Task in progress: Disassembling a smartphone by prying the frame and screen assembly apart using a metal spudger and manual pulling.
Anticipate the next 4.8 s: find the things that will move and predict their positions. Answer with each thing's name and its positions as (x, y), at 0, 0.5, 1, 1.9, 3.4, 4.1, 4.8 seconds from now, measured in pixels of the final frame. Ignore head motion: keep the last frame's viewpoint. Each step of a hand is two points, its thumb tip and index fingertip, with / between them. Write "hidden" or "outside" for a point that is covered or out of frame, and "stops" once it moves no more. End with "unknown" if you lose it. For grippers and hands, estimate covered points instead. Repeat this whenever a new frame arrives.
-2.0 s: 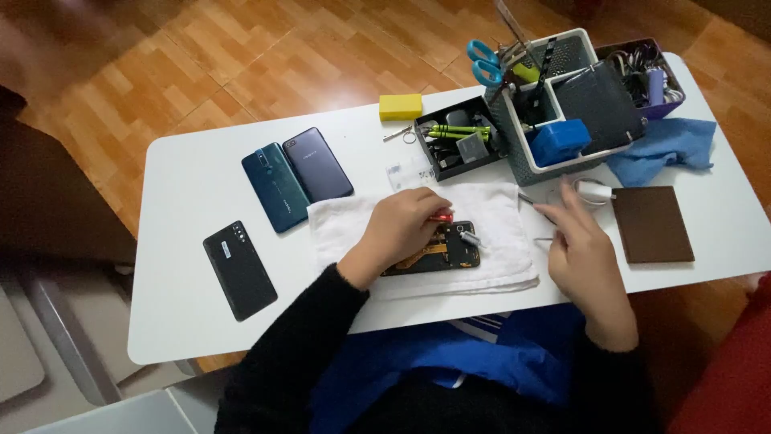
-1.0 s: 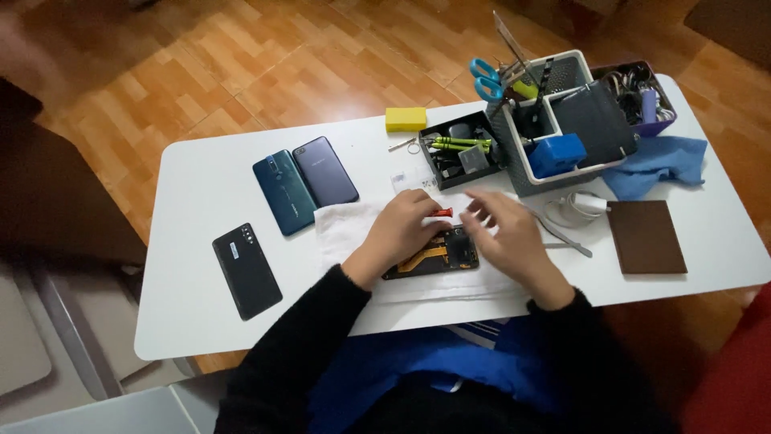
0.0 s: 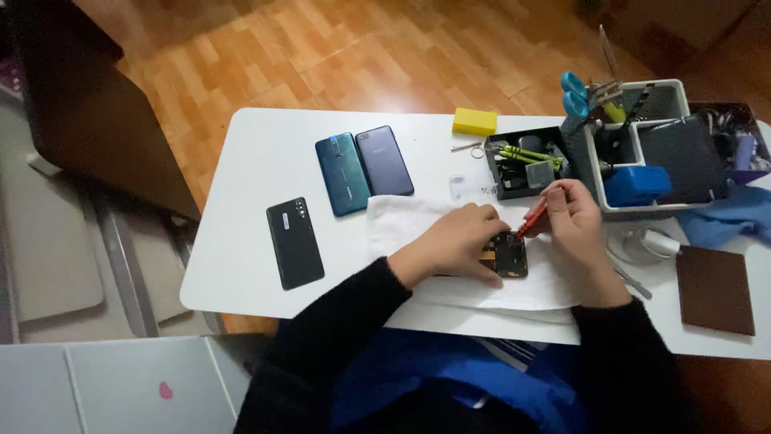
opened smartphone with orange flex cables: (478, 256) (487, 235) (486, 234) (473, 239) (472, 242) (473, 247) (474, 248)
red precision screwdriver: (535, 215) (544, 205) (531, 204) (498, 211) (505, 211) (509, 216) (512, 217)
left hand: (500, 289)/(506, 229) (509, 263)/(502, 207) (511, 255)/(496, 210) (504, 216)/(497, 208) (508, 225)/(499, 210) (510, 227)/(506, 212) (514, 229)/(510, 210)
right hand: (555, 188)/(545, 193) (570, 181)/(558, 184) (553, 183)/(542, 185) (505, 196)/(490, 176) (514, 199)/(500, 179) stops

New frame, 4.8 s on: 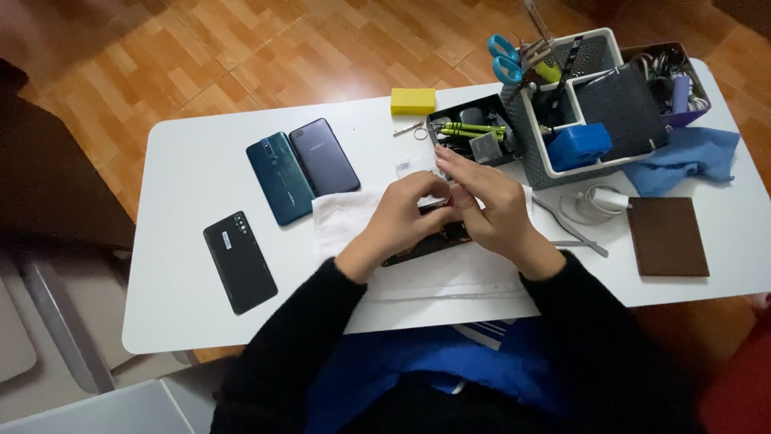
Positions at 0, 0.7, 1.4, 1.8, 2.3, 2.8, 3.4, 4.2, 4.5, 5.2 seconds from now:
red precision screwdriver: (453, 201) (452, 202) (478, 188) (487, 177) (478, 172) (470, 182) (464, 166) (460, 172) (469, 181) (457, 215)
left hand: (459, 212)/(453, 193) (457, 213)/(456, 195) (441, 212)/(444, 205) (412, 177)/(416, 163) (419, 185)/(427, 165) (428, 190)/(430, 188) (417, 186)/(423, 167) stops
right hand: (450, 183)/(433, 160) (451, 185)/(434, 162) (495, 164)/(478, 142) (504, 151)/(491, 142) (497, 150)/(490, 146) (478, 156)/(470, 153) (481, 156)/(478, 148) (468, 160)/(469, 154) (484, 153)/(483, 149) (454, 182)/(451, 179)

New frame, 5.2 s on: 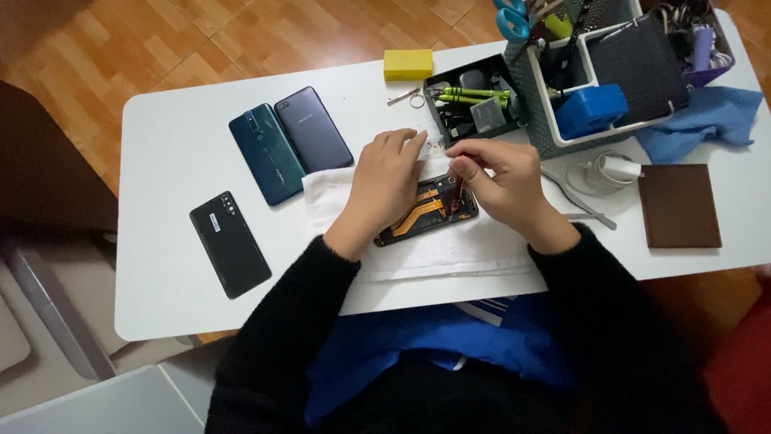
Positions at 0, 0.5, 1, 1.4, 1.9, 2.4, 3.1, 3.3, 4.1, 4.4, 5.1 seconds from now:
left hand: (417, 163)/(422, 137) (414, 163)/(423, 136) (458, 219)/(477, 201) (486, 214)/(469, 189) (486, 216)/(475, 187) (477, 216)/(470, 206) (479, 222)/(462, 192) (473, 216)/(468, 202) (471, 216)/(456, 197) (468, 215)/(459, 204) (470, 214)/(455, 205)
right hand: (455, 154)/(451, 151) (451, 166)/(445, 163) (452, 201)/(445, 192) (460, 195)/(453, 184) (453, 202)/(448, 195) (452, 199)/(449, 191) (452, 194)/(449, 184) (455, 192)/(450, 183) stops

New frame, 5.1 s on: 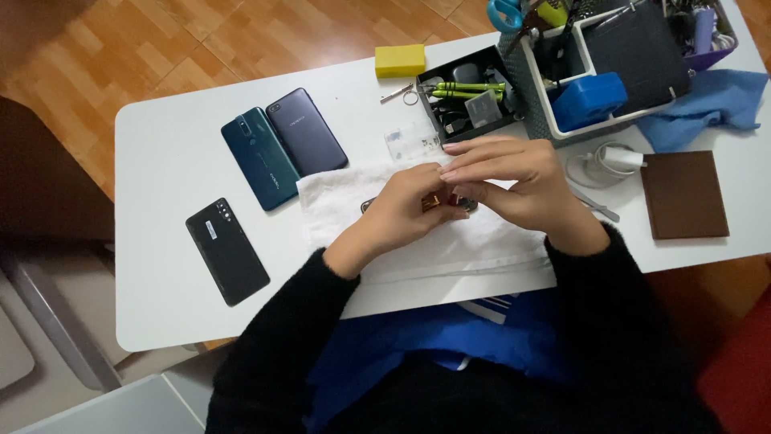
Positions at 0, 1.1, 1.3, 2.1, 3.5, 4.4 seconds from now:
red precision screwdriver: (453, 197) (454, 195) (454, 196) (455, 194) (492, 152) (497, 150)
left hand: (467, 213)/(451, 204) (470, 212)/(457, 202) (469, 212)/(455, 202) (471, 211)/(458, 200) (413, 162)/(413, 170) (434, 130)/(426, 138)
right hand: (450, 186)/(446, 178) (449, 187)/(444, 179) (450, 184)/(444, 176) (450, 182)/(445, 173) (499, 121)/(502, 109) (495, 124)/(494, 107)

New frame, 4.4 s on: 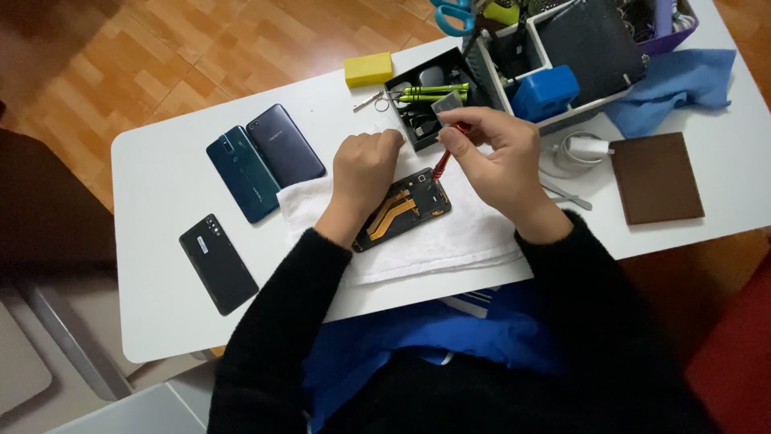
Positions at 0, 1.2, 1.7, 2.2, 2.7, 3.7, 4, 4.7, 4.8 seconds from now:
opened smartphone with orange flex cables: (399, 211) (399, 211) (399, 211) (403, 224) (407, 229) (397, 217) stops
red precision screwdriver: (448, 152) (447, 154) (439, 148) (446, 130) (435, 153) (429, 163) (438, 152) (454, 157) (457, 157)
left hand: (399, 135)/(392, 144) (391, 138)/(384, 130) (390, 166)/(384, 157) (385, 208)/(374, 194) (381, 216)/(381, 206) (374, 173)/(371, 142) (374, 173)/(373, 149) (365, 160)/(359, 167) (372, 160)/(358, 161)
right hand: (443, 128)/(441, 112) (442, 132)/(439, 116) (422, 154)/(417, 137) (428, 132)/(438, 157) (421, 158)/(432, 168) (414, 193)/(436, 172) (431, 159)/(442, 151) (451, 164)/(455, 153) (454, 164)/(459, 154)

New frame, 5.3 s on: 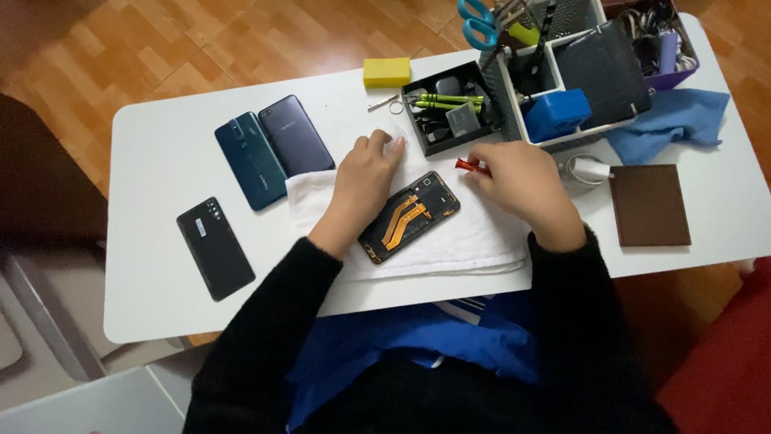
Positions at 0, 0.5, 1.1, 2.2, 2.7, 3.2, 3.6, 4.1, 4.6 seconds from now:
opened smartphone with orange flex cables: (408, 217) (408, 217) (408, 217) (408, 217) (408, 217) (408, 217) (408, 217) (411, 222) (388, 187)
red precision screwdriver: (473, 168) (473, 166) (468, 173) (466, 171) (465, 173) (465, 175) (464, 177) (461, 177) hidden
left hand: (384, 158)/(400, 141) (371, 155)/(386, 145) (380, 159)/(389, 148) (383, 141)/(382, 140) (379, 149)/(397, 126) (386, 148)/(401, 144) (392, 155)/(405, 142) (445, 233)/(414, 183) (416, 181)/(405, 113)
right hand: (473, 174)/(471, 163) (475, 175)/(472, 163) (465, 178)/(467, 167) (464, 179)/(467, 171) (463, 180)/(467, 172) (462, 182)/(467, 173) (465, 186)/(468, 174) (464, 174)/(465, 168) (446, 163)/(435, 158)

